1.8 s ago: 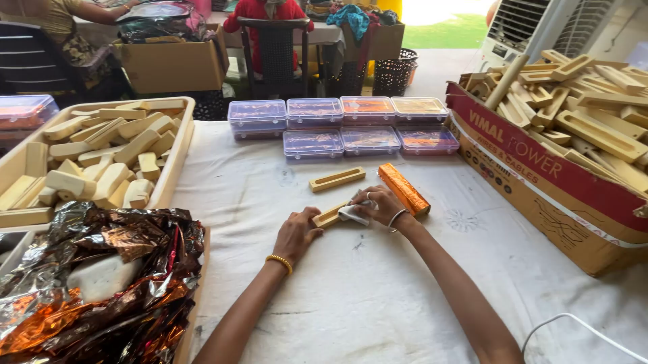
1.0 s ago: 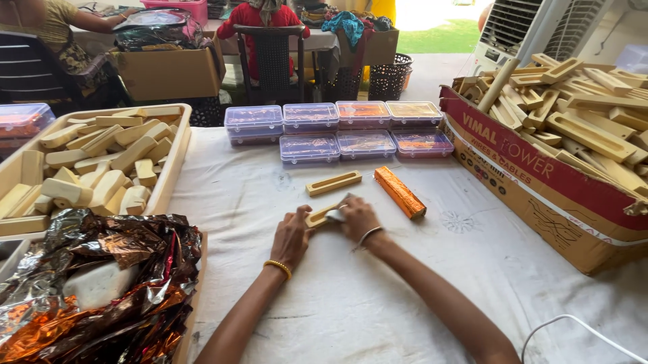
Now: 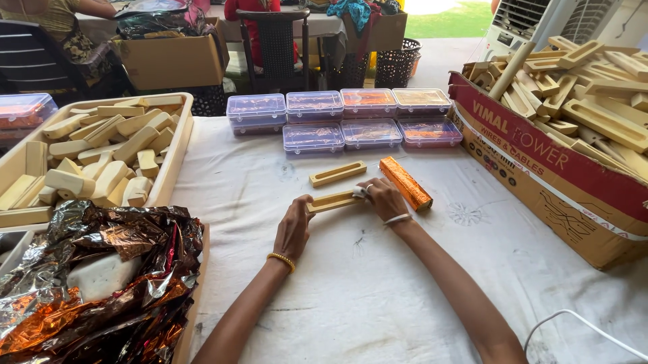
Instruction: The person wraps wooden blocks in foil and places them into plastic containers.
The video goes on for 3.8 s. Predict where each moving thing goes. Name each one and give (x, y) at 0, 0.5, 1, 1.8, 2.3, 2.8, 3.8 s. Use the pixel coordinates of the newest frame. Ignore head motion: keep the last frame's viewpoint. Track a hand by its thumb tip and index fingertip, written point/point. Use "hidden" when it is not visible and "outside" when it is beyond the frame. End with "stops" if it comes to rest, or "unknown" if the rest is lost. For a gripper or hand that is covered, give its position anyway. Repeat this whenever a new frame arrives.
small grey cloth: (361, 193) (335, 205) (319, 208) (322, 210) (359, 195) (341, 199) (341, 193)
left hand: (308, 213)/(307, 200) (315, 215)/(311, 200) (316, 216)/(310, 201) (312, 221)/(304, 197) (319, 226)/(307, 200) (317, 221)/(308, 200) (312, 207)/(308, 203)
right hand: (362, 192)/(357, 185) (337, 204)/(327, 199) (336, 206)/(328, 202) (308, 232)/(312, 202) (330, 219)/(350, 185) (344, 203)/(342, 191) (343, 205)/(340, 182)

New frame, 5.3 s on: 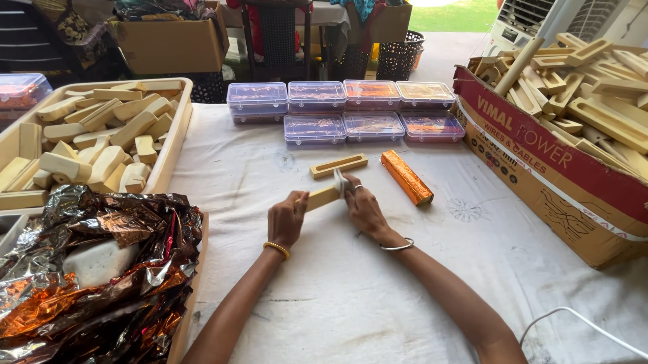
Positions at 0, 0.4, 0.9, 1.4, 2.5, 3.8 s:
grooved wooden block: (324, 196) (329, 200) (326, 199) (327, 193) (323, 195) (322, 170)
left hand: (306, 194)/(306, 198) (329, 213)/(317, 200) (323, 209)/(314, 205) (323, 208)/(312, 198) (319, 208)/(308, 200) (314, 205)/(306, 172)
right hand: (346, 193)/(346, 174) (354, 189)/(349, 173) (350, 186)/(344, 171) (351, 184)/(354, 165) (348, 183)/(346, 165) (355, 179)/(321, 172)

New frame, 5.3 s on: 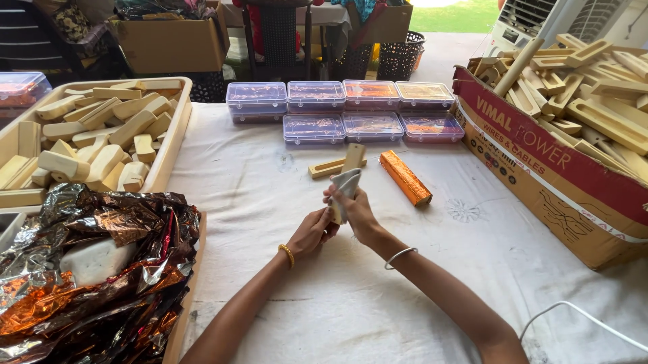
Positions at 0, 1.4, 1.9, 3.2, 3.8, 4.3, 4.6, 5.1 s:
grooved wooden block: (346, 182) (340, 187) (345, 206) (337, 209) (345, 199) (329, 192) stops
small grey cloth: (344, 190) (340, 192) (334, 208) (337, 206) (361, 174) (353, 168) (350, 175) (347, 174)
left hand: (330, 207)/(336, 227) (333, 209)/(331, 206) (320, 202)/(320, 197) (318, 205)/(321, 200) (325, 207)/(329, 201) (316, 197)/(324, 207) stops
right hand: (336, 184)/(335, 176) (325, 194)/(325, 183) (340, 208)/(332, 197) (327, 223)/(334, 194) (352, 212)/(352, 183) (335, 191)/(341, 168) (357, 170)/(354, 154) (351, 174)/(348, 157)

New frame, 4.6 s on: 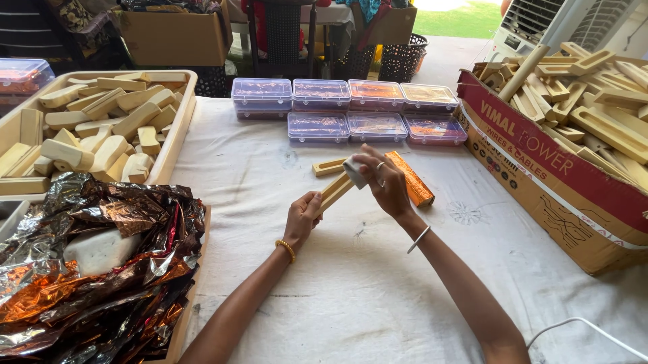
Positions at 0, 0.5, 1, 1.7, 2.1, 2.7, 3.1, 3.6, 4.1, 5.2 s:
grooved wooden block: (335, 189) (337, 190) (332, 177) (329, 190) (346, 198) (342, 192) stops
small grey cloth: (355, 172) (354, 170) (340, 189) (329, 188) (369, 159) (356, 171) (358, 172) (353, 180) (337, 196) (353, 178)
left hand: (319, 193)/(329, 201) (320, 195)/(328, 199) (318, 193)/(324, 196) (321, 202)/(328, 218) (336, 210)/(337, 226) (340, 215)/(335, 211) (339, 211)/(332, 210) (341, 218)/(335, 211) (337, 214)/(327, 210) (338, 214)/(331, 210)
right hand: (363, 167)/(361, 151) (357, 171)/(354, 154) (337, 192)/(337, 184) (334, 192)/(329, 182) (366, 162)/(362, 160) (355, 175)/(351, 172) (355, 173)/(369, 161) (357, 177)/(374, 159) (338, 190)/(337, 186) (358, 177)/(347, 179)

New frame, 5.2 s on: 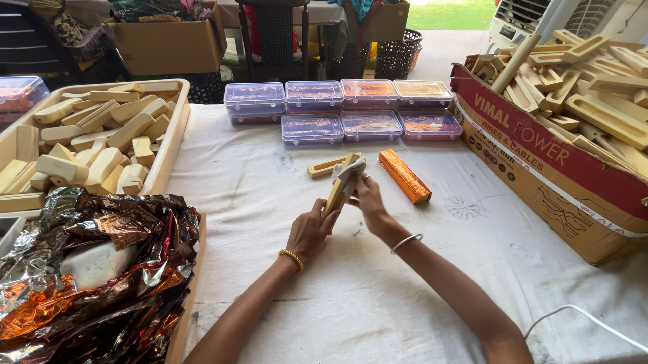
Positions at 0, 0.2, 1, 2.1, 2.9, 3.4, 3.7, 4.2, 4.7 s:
grooved wooden block: (339, 187) (333, 184) (346, 199) (351, 207) (344, 217) (347, 199) (345, 195) (328, 199) (323, 200)
grooved wooden block: (332, 166) (332, 166) (332, 166) (332, 166) (332, 166) (329, 180) (330, 203) (327, 207) (321, 208)
small grey cloth: (349, 175) (335, 188) (344, 201) (413, 151) (457, 177) stops
left hand: (336, 212)/(330, 208) (330, 205)/(328, 208) (328, 208)/(325, 233) (341, 217)/(326, 235) (320, 189)/(303, 165) (305, 191)/(301, 179) (307, 210)/(305, 194) (308, 213)/(302, 184) (307, 215)/(301, 187)
right hand: (355, 174)/(344, 176) (341, 183)/(331, 184) (336, 187)/(332, 195) (407, 154)/(420, 144) (354, 209)/(340, 201) (357, 207)/(354, 190) (354, 211)/(352, 186) (337, 210)/(334, 191) (331, 210)/(330, 192)

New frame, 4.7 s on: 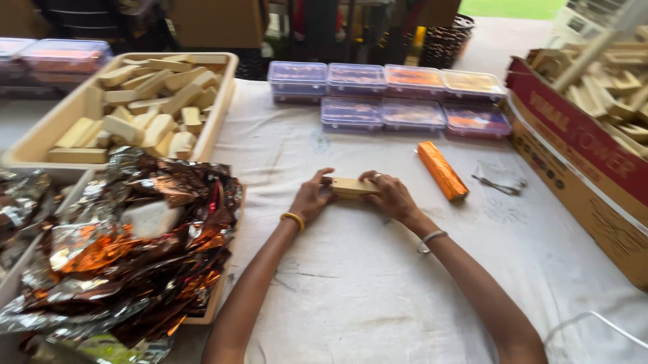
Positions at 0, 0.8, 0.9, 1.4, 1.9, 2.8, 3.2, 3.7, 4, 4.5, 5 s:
grooved wooden block: (353, 185) (373, 184) stops
grooved wooden block: (351, 193) (372, 193) stops
copper and silver foil sheet: hidden hidden hidden hidden hidden (268, 169) (332, 152) (332, 132) (343, 143) (372, 160) (335, 184)
left hand: (336, 198)/(333, 169) (252, 206)/(258, 185) (158, 214)/(163, 195) (133, 250)/(131, 226) (125, 255)/(144, 214) (201, 209)/(205, 174) (314, 143)/(273, 106) (366, 153)/(370, 122) (361, 166)/(360, 131) (365, 154)/(313, 111) (321, 174)/(311, 174)
right hand: (360, 196)/(361, 177) (197, 234)/(195, 218) (169, 266)/(164, 243) (176, 266)/(176, 262) (178, 254)/(174, 247) (315, 123)/(328, 121) (385, 117)/(395, 108) (372, 119)/(383, 103) (363, 178)/(371, 116) (409, 134)/(410, 111) (391, 155)/(394, 143)

